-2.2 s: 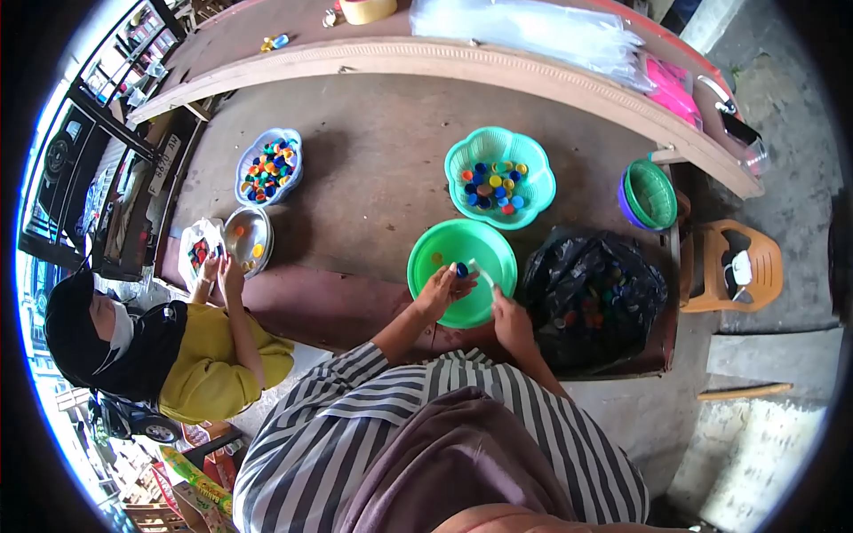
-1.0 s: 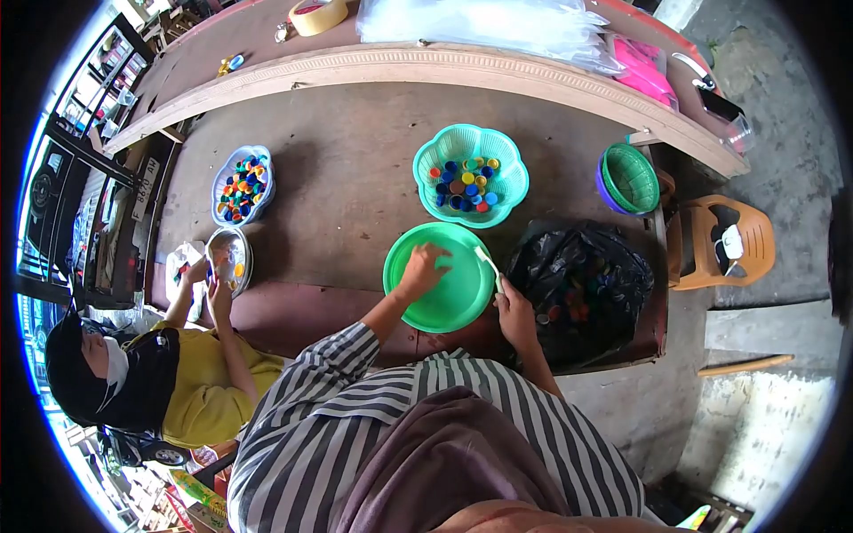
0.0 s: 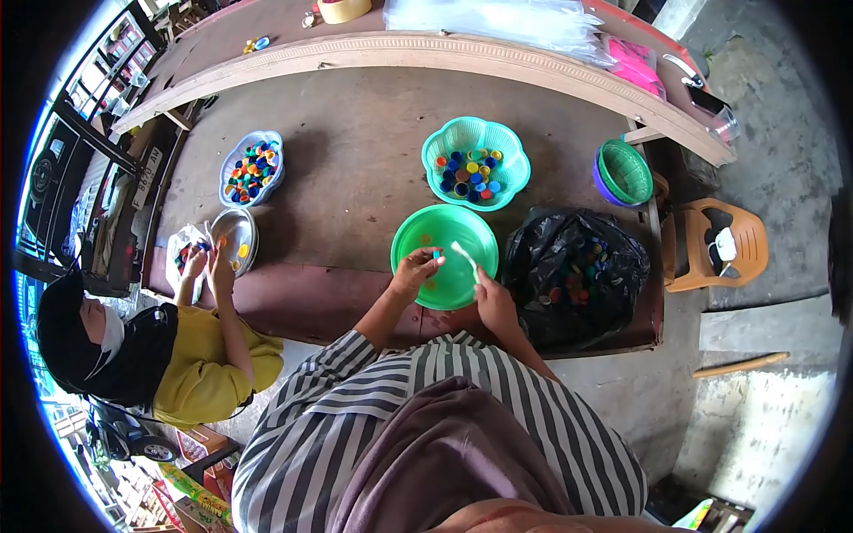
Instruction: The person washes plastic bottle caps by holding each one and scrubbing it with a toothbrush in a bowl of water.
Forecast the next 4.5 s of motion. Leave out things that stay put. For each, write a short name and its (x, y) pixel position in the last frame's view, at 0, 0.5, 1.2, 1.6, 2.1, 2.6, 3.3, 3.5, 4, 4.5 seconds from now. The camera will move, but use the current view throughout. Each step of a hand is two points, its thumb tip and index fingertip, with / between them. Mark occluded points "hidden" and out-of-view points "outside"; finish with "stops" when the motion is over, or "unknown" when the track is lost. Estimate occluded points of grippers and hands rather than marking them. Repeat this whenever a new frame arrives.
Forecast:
white and green toothbrush: (471, 261) (451, 243) (459, 253) (449, 273) (466, 255) (452, 268) (439, 259) (458, 250) (460, 250) (449, 243)
left hand: (442, 259)/(441, 250) (447, 276)/(445, 260) (424, 258)/(430, 252) (423, 255)/(434, 253) (428, 247)/(440, 251) (425, 242)/(436, 247) (437, 257)/(440, 243) (435, 256)/(437, 240) stops
right hand: (476, 286)/(479, 271) (448, 265)/(447, 269) (472, 283)/(469, 256) (463, 303)/(461, 275) (469, 287)/(473, 265) (457, 293)/(462, 272) (453, 283)/(452, 262) (468, 275)/(469, 255) (476, 270)/(474, 254) (472, 251)/(465, 240)

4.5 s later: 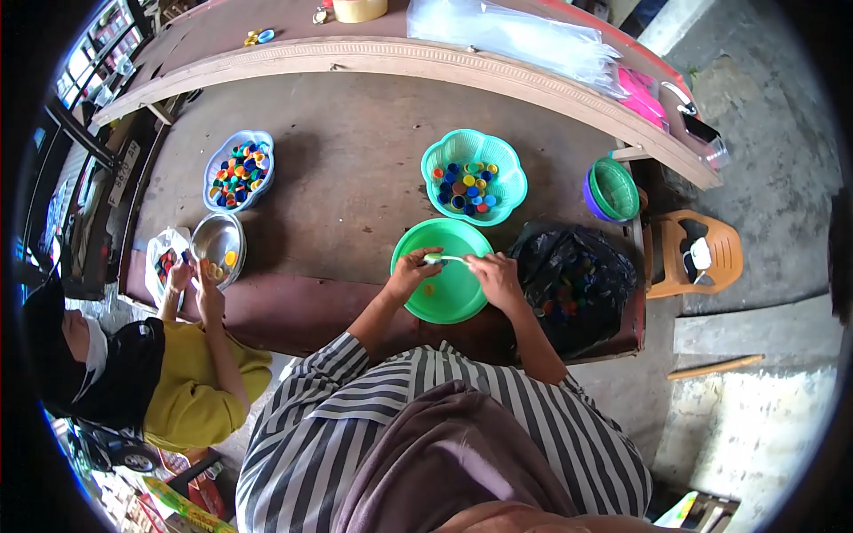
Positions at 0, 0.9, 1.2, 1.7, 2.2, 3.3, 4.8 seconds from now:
white and green toothbrush: (453, 259) (475, 245) (482, 245) (478, 264) (457, 281) (458, 283) (471, 274)
light blue bottle cap: (432, 260) (442, 255) (440, 257) (442, 264) (438, 265) (438, 269) (432, 279)
left hand: (438, 265)/(440, 256) (445, 258)/(448, 251) (443, 260)/(446, 254) (444, 268)/(448, 260) (435, 256)/(448, 259) (434, 260)/(450, 260) (445, 286)/(439, 273)
right hand: (476, 267)/(470, 256) (488, 261)/(483, 251) (491, 262)/(488, 252) (485, 290)/(483, 277) (464, 314)/(468, 288) (468, 308)/(469, 285) (480, 301)/(481, 283)

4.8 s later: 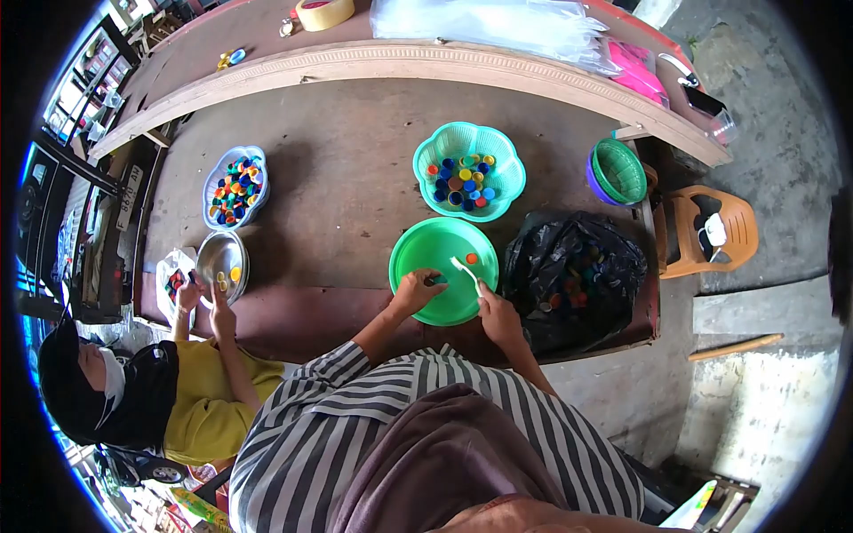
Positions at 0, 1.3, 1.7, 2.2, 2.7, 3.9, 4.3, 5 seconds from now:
white and green toothbrush: (471, 273) (465, 289) (466, 280) (472, 276) (457, 284) (470, 269) (454, 280) (460, 275)
light blue bottle cap: (433, 280) (488, 194) stops
left hand: (445, 287)/(438, 274) (442, 268)/(448, 265) (438, 268)/(446, 265) (441, 271)/(441, 269) (444, 279)/(443, 266) (438, 274)/(438, 262) stops
right hand: (481, 300)/(481, 282) (470, 314)/(472, 295) (474, 311)/(478, 292) (476, 308)/(479, 287) (475, 311)/(470, 290) (485, 298)/(483, 277) (469, 305)/(464, 285) (477, 301)/(476, 282)

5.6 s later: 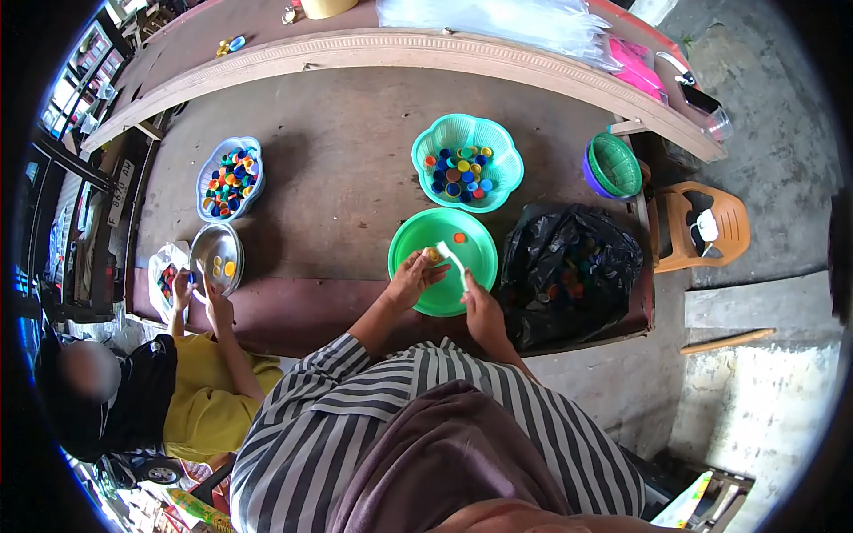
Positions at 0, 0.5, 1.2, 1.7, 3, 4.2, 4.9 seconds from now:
white and green toothbrush: (458, 264) (455, 274) (462, 268) (458, 267) (452, 273) (482, 259) (454, 272)
orange bottle cap: (458, 237) (458, 237) (458, 237) (458, 237) (458, 237) (442, 241) (435, 264)
right hand: (471, 293)/(474, 271) (472, 304)/(473, 279) (476, 300)/(478, 275) (473, 299)/(475, 275) (468, 302)/(465, 277) (490, 286)/(492, 269) (465, 303)/(469, 280)

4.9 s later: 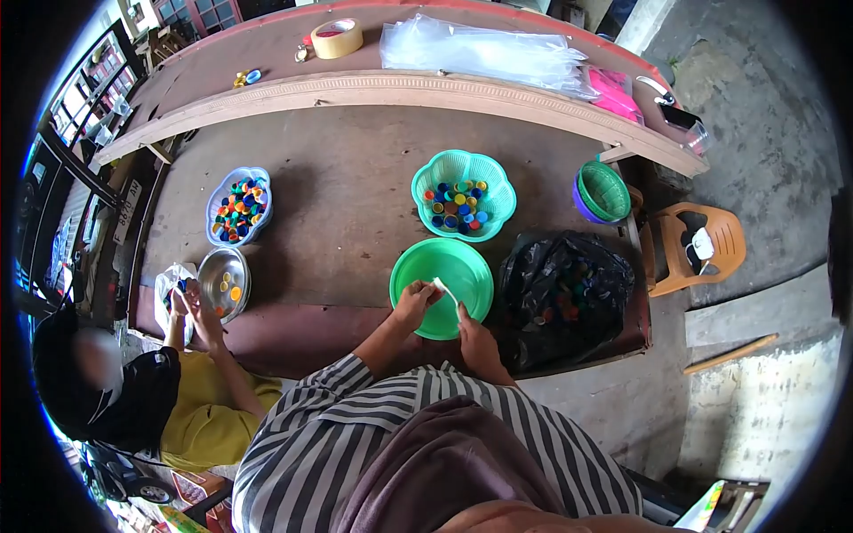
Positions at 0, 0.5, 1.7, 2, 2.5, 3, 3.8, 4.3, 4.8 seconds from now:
white and green toothbrush: (452, 296) (451, 296) (459, 297) (451, 296) (456, 295) (458, 295) (451, 294) (454, 296) (468, 288)
left hand: (432, 282)/(435, 286) (433, 283)/(435, 286) (436, 284)/(440, 284) (433, 287)/(435, 285) (432, 287)/(435, 285) (432, 288)/(437, 287) (431, 286)/(435, 287) (439, 299)/(435, 291) (435, 291)/(434, 288)

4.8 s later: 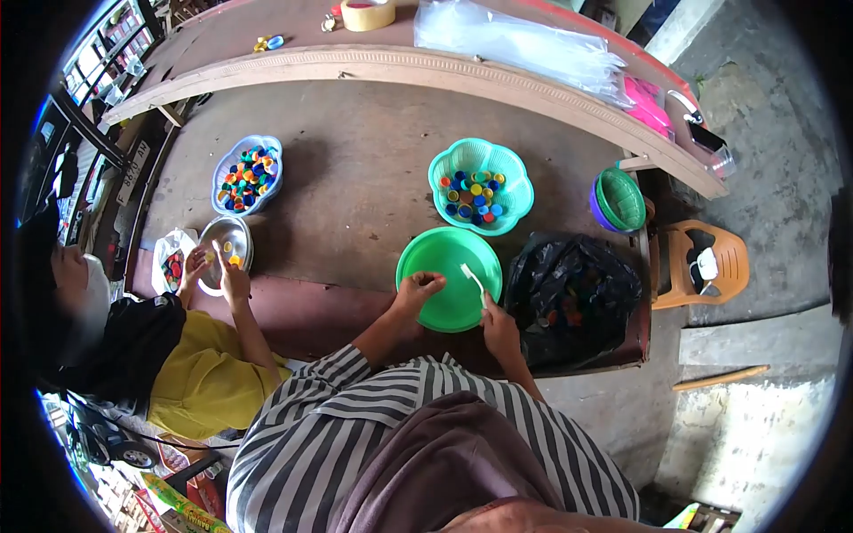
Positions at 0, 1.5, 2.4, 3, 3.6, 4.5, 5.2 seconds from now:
white and green toothbrush: (477, 282) (476, 283) (464, 294) (465, 291) (472, 287) (462, 293) (485, 291)
orange bottle cap: (437, 278) (444, 279) (443, 281) (446, 282) (444, 283) (443, 284) (454, 283)
right hand: (483, 312)/(484, 293) (481, 318)/(483, 294) (477, 321)/(478, 299) (476, 320)/(475, 298) (479, 318)/(480, 296) (480, 326)/(477, 304) (501, 311)/(495, 296)

